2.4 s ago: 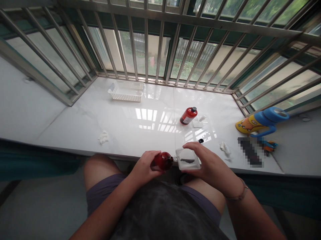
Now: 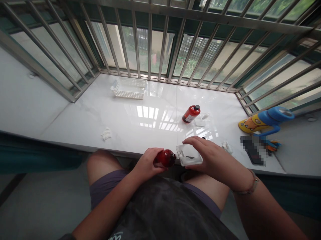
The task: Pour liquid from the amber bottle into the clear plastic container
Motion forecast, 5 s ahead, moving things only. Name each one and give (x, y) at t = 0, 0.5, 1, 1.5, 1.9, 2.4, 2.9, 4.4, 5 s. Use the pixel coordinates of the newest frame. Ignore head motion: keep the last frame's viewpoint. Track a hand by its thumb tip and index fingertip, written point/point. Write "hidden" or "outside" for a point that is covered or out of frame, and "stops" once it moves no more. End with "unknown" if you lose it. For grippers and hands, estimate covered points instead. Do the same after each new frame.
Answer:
amber-red bottle: (166, 159) (165, 158) (165, 159) (165, 159) (165, 159) (162, 153) (153, 141) (156, 133) (157, 133)
clear square plastic container: (189, 155) (188, 156) (187, 156) (187, 156) (187, 155) (195, 151) (201, 147) (190, 143) (190, 143)
left hand: (165, 169)/(164, 150) (165, 170)/(164, 150) (165, 170)/(165, 150) (164, 170)/(164, 150) (165, 170)/(164, 150) (167, 165)/(161, 147) (158, 149)/(151, 136) (161, 140)/(153, 124) (163, 137)/(157, 125)
right hand: (189, 164)/(182, 145) (189, 164)/(181, 146) (188, 164)/(180, 146) (187, 164)/(180, 145) (184, 166)/(181, 144) (197, 155)/(200, 139) (207, 147)/(201, 138) (206, 144)/(209, 138) (229, 149)/(232, 147)

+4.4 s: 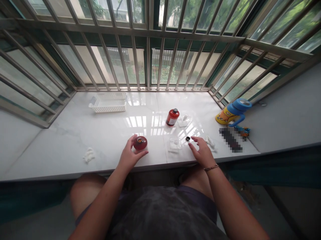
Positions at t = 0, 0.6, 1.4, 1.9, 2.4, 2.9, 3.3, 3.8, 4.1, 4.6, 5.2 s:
clear square plastic container: (175, 146) (175, 146) (175, 146) (175, 146) (175, 146) (171, 150) (170, 154) stops
white pump dispenser top: (212, 146) (213, 144) (188, 140) (180, 141) (177, 144) (174, 146) (172, 151) stops
left hand: (147, 150)/(136, 136) (148, 146)/(141, 136) (148, 147)/(140, 136) (148, 147)/(140, 136) (148, 147)/(140, 136) (157, 164)/(153, 153) (171, 158)/(168, 145) (172, 160)/(169, 146) (172, 160)/(169, 146) (172, 159)/(169, 146) (170, 159)/(168, 147)
right hand: (190, 144)/(191, 138) (211, 144)/(214, 141) (186, 142)/(187, 138) (179, 144)/(177, 138) (173, 148)/(178, 134) (174, 149)/(175, 140) (172, 154)/(173, 143) (178, 159)/(181, 142) (179, 159)/(181, 144) (174, 157)/(179, 144) (168, 153)/(177, 147)

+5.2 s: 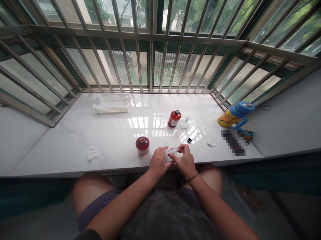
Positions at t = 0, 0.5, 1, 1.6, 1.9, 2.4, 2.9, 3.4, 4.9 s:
amber-red bottle: (142, 146) (142, 146) (142, 146) (142, 146) (142, 146) (148, 145) (149, 146) stops
clear square plastic container: (172, 156) (172, 156) (208, 139) (203, 137) stops
small black bottle cap: (189, 141) (189, 141) (189, 141) (189, 141) (189, 141) (163, 147) (150, 142) stops
white pump dispenser top: (174, 152) (176, 151) (212, 133) (206, 133) stops
left hand: (171, 160)/(169, 149) (174, 162)/(167, 146) (134, 185)/(133, 186) (130, 173)/(129, 168) (146, 152)/(134, 139) (157, 149)/(145, 136) (154, 148)/(149, 138) stops
right hand: (169, 154)/(179, 149) (171, 152)/(182, 145) (205, 132)/(219, 128) (194, 143)/(198, 141) (188, 142)/(191, 137) (164, 151)/(162, 140) (153, 146)/(147, 135) (150, 147)/(150, 139) (155, 147)/(151, 142)

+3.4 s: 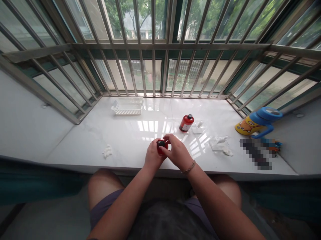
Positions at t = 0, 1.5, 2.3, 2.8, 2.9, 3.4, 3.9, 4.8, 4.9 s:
amber-red bottle: (161, 148) (162, 149) (180, 137) (203, 133) (205, 132) (204, 133) (202, 136) stops
amber-red bottle: (187, 123) (187, 123) (187, 123) (187, 123) (187, 123) (187, 123) (186, 122) (154, 122) (147, 126)
clear square plastic container: (218, 145) (218, 145) (218, 145) (218, 145) (218, 145) (233, 142) (219, 140) stops
small black bottle cap: (161, 143) (162, 145) (181, 133) (204, 128) stops
white pump dispenser top: (222, 140) (222, 140) (222, 140) (222, 140) (222, 140) (234, 138) (221, 137) stops
left hand: (166, 150)/(160, 140) (165, 150)/(160, 140) (188, 142)/(180, 130) (212, 138)/(203, 126) (213, 138)/(204, 126) (214, 139)/(203, 125) (198, 127)/(193, 117) (162, 123)/(155, 114) (155, 125)/(148, 117)
right hand: (162, 147)/(163, 139) (167, 148)/(164, 143) (215, 150)/(217, 148) (217, 145)/(233, 140) (216, 143)/(232, 138) (227, 141)/(246, 139) (216, 141)/(231, 138) (200, 123)/(200, 120) (199, 123)/(199, 121)

